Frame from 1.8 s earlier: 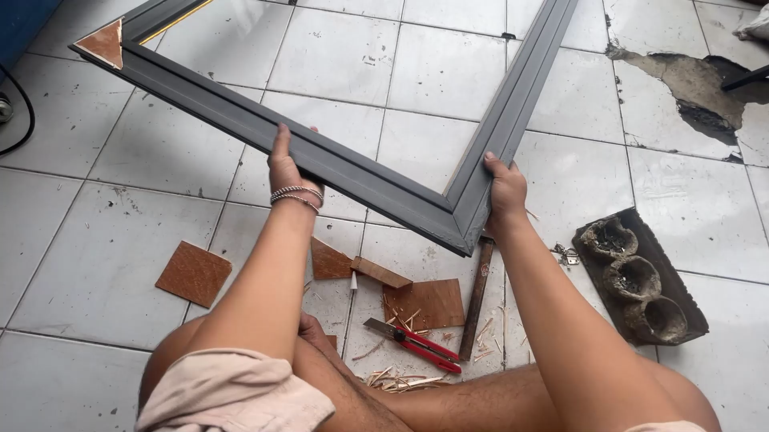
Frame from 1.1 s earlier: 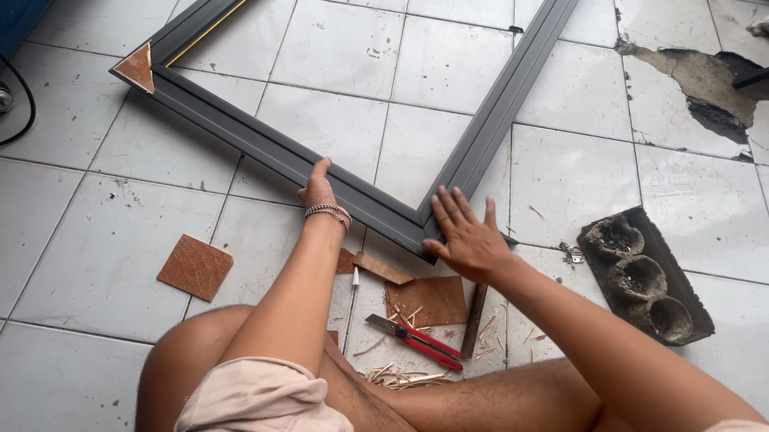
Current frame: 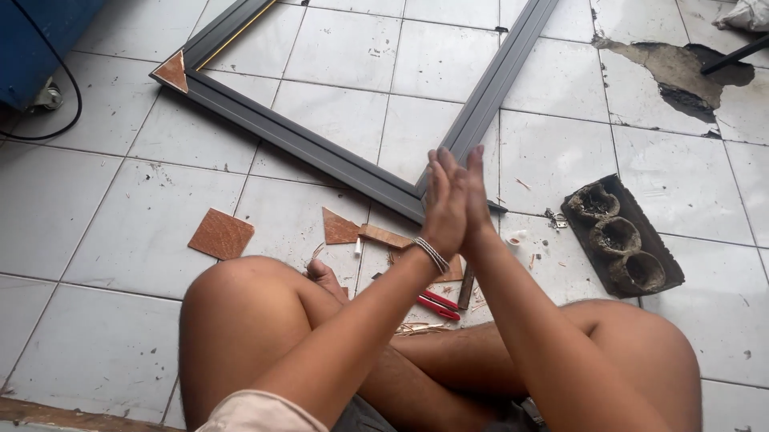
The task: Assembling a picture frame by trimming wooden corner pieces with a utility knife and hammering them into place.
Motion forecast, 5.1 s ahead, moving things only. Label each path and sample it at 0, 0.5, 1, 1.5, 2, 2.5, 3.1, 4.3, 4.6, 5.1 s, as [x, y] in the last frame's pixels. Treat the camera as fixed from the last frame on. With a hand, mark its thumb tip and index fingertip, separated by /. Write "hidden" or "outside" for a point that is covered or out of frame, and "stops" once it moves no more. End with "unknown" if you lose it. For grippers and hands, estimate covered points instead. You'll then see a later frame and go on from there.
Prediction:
triangular wooden corner piece: [338, 228] [338, 228] [369, 217] [400, 207] [375, 239] [411, 235] [392, 241] stops
red utility knife: [433, 304] [433, 304] [433, 304] [433, 304] [438, 283] [452, 281] [438, 270] [434, 276] [431, 272] [425, 269]
left hand: [458, 156]/[430, 156] [284, 131]/[313, 138] [277, 151]/[301, 155] [394, 224]/[388, 215] [357, 245]/[367, 234] [407, 231]/[394, 236] [394, 234]/[381, 250] [391, 244]/[381, 253] stops
right hand: [480, 149]/[439, 149] [355, 234]/[365, 211] [324, 218]/[329, 213] [409, 265]/[426, 263] [453, 310]/[442, 300] [435, 262]/[434, 263] [436, 270]/[441, 270] [429, 273]/[444, 291] [425, 271]/[442, 287] [420, 269]/[436, 284]

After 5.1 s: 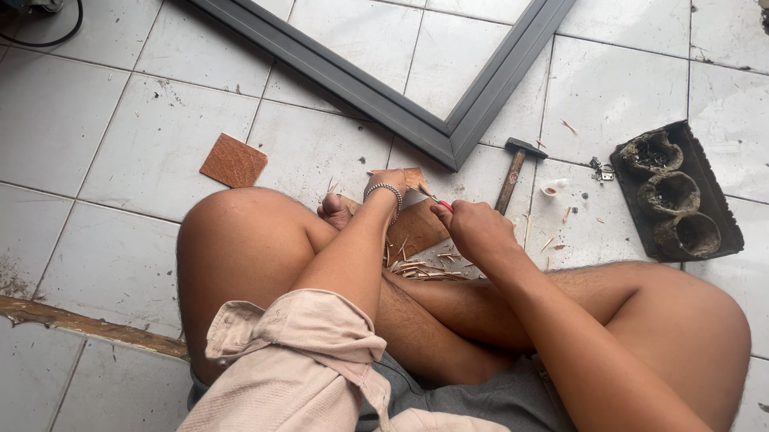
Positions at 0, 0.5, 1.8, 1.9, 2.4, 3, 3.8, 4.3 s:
triangular wooden corner piece: [413, 179] [414, 181] [444, 176] [445, 175] [441, 166] [412, 181] stops
red utility knife: [443, 206] [440, 197] [508, 175] [497, 182] [500, 173] [456, 211] [448, 207] [469, 203]
left hand: [409, 176]/[398, 188] [410, 180]/[400, 188] [449, 206]/[440, 183] [449, 199]/[438, 179] [470, 164]/[451, 176] [405, 178]/[413, 193] stops
right hand: [438, 204]/[454, 222] [434, 194]/[450, 215] [474, 175]/[479, 178] [463, 190]/[468, 186] [463, 180]/[467, 179] [451, 207]/[457, 218] [442, 207]/[456, 219] [467, 198]/[479, 212]

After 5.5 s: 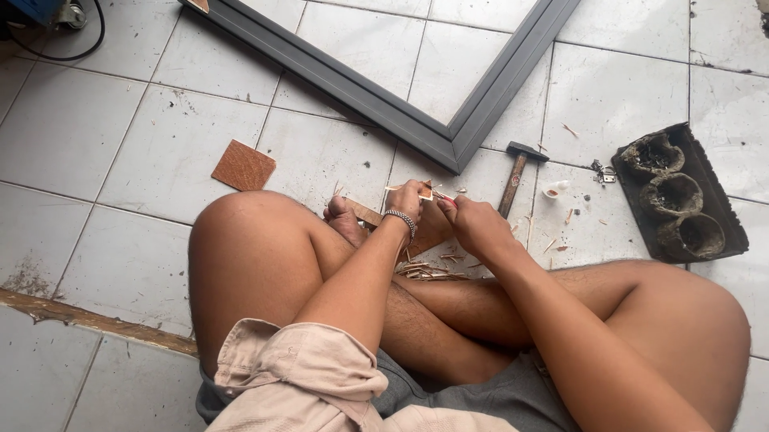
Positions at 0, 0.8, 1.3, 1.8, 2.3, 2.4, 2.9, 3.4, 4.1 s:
triangular wooden corner piece: [424, 191] [427, 198] [426, 195] [427, 198] [425, 200] [425, 201] [434, 183] [457, 165] [436, 143]
red utility knife: [447, 202] [449, 209] [456, 212] [454, 211] [451, 209] [450, 209] [467, 202] [478, 209] [478, 209]
left hand: [420, 189]/[422, 202] [426, 197]/[426, 210] [423, 196]/[422, 211] [425, 198]/[425, 211] [423, 199]/[423, 211] [424, 199]/[424, 212] [438, 186]/[425, 204] [446, 162]/[443, 150] [422, 133]/[419, 123]
right hand: [445, 198]/[455, 214] [448, 208]/[459, 225] [453, 209]/[466, 224] [452, 209]/[465, 225] [450, 207]/[462, 219] [449, 206]/[463, 218] [467, 207]/[480, 210] [494, 160]/[491, 158] [507, 158]/[503, 181]

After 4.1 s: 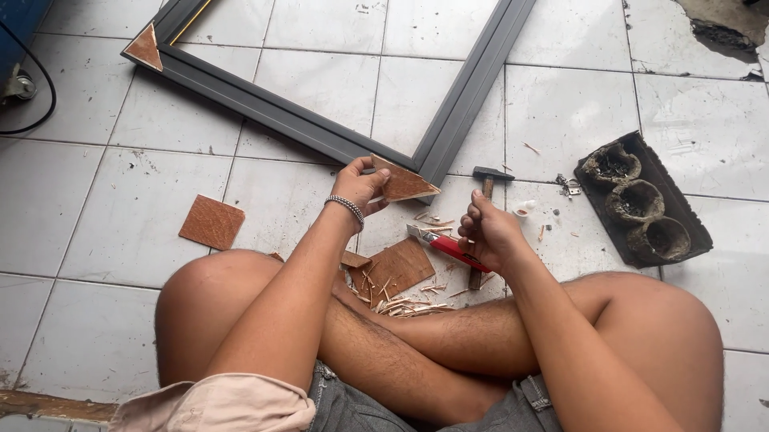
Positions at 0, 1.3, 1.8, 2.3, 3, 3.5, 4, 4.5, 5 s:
triangular wooden corner piece: [404, 182] [399, 173] [415, 195] [428, 173] [426, 169] [427, 178] [430, 174] stops
small white glue bottle: [524, 210] [524, 210] [524, 210] [524, 210] [524, 210] [527, 207] [490, 176] [461, 179] [458, 184]
left hand: [389, 175]/[385, 165] [383, 165]/[378, 155] [407, 185]/[401, 174] [396, 175]/[400, 175] [419, 196]/[414, 163] [411, 189]/[415, 165] [417, 189]/[417, 168] [419, 191]/[416, 164] [423, 194]/[430, 174]
right hand: [475, 192]/[473, 216] [441, 214]/[454, 215] [440, 209]/[444, 205] [504, 191]/[497, 196] [565, 213]/[581, 183] [520, 208]/[532, 209] [482, 179]/[492, 178] [457, 181]/[465, 187] [455, 184]/[461, 190]

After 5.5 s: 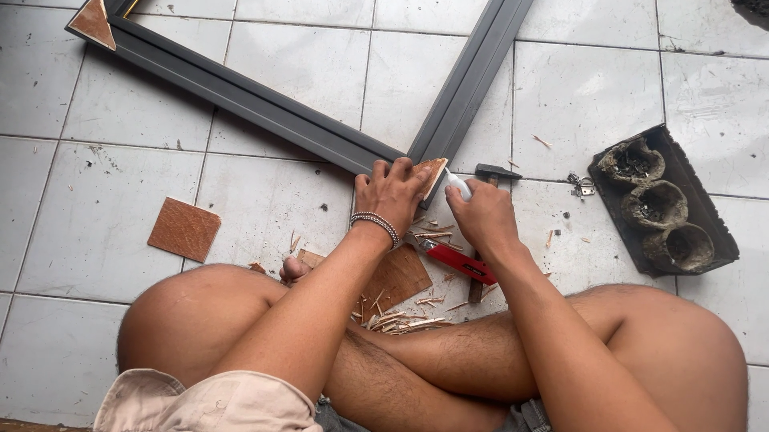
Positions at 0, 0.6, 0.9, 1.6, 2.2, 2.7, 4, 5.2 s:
small white glue bottle: [457, 185] [456, 185] [456, 184] [456, 185] [451, 193] [454, 186] [411, 210] [414, 208]
left hand: [419, 195]/[427, 175] [416, 191]/[425, 184] [416, 192]/[427, 184] [415, 191]/[427, 181] [415, 192]/[425, 184] [415, 192]/[426, 183] [406, 188]/[427, 173] [404, 187]/[424, 173]
right hand: [454, 186]/[462, 187] [454, 186]/[462, 195] [455, 184]/[463, 193] [453, 187]/[459, 201] [448, 197]/[453, 211] [451, 188]/[459, 204] [408, 216]/[417, 218] [413, 212]/[422, 219]

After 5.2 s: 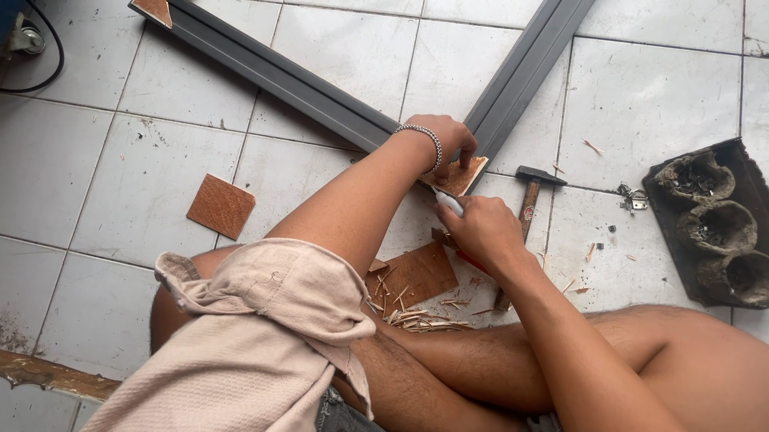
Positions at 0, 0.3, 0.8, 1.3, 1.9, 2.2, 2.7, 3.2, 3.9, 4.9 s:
small white glue bottle: [448, 203] [455, 204] [484, 204] [516, 174] [476, 143] [515, 155] [562, 182] [522, 174] [468, 141] [521, 145]
left hand: [439, 180]/[462, 167] [438, 180]/[462, 167] [442, 176]/[463, 166] [438, 230]/[439, 200] [481, 234]/[466, 191] [479, 222]/[469, 183] [451, 207]/[448, 180] [441, 201]/[452, 178] [465, 219]/[457, 186] [412, 148]/[414, 146]
right hand: [446, 207]/[455, 215] [453, 210]/[462, 217] [477, 202]/[475, 216] [509, 182]/[521, 169] [483, 148]/[473, 133] [508, 172]/[516, 150] [553, 192]/[569, 178] [515, 181]/[528, 171] [479, 143]/[465, 133] [518, 163]/[521, 142]

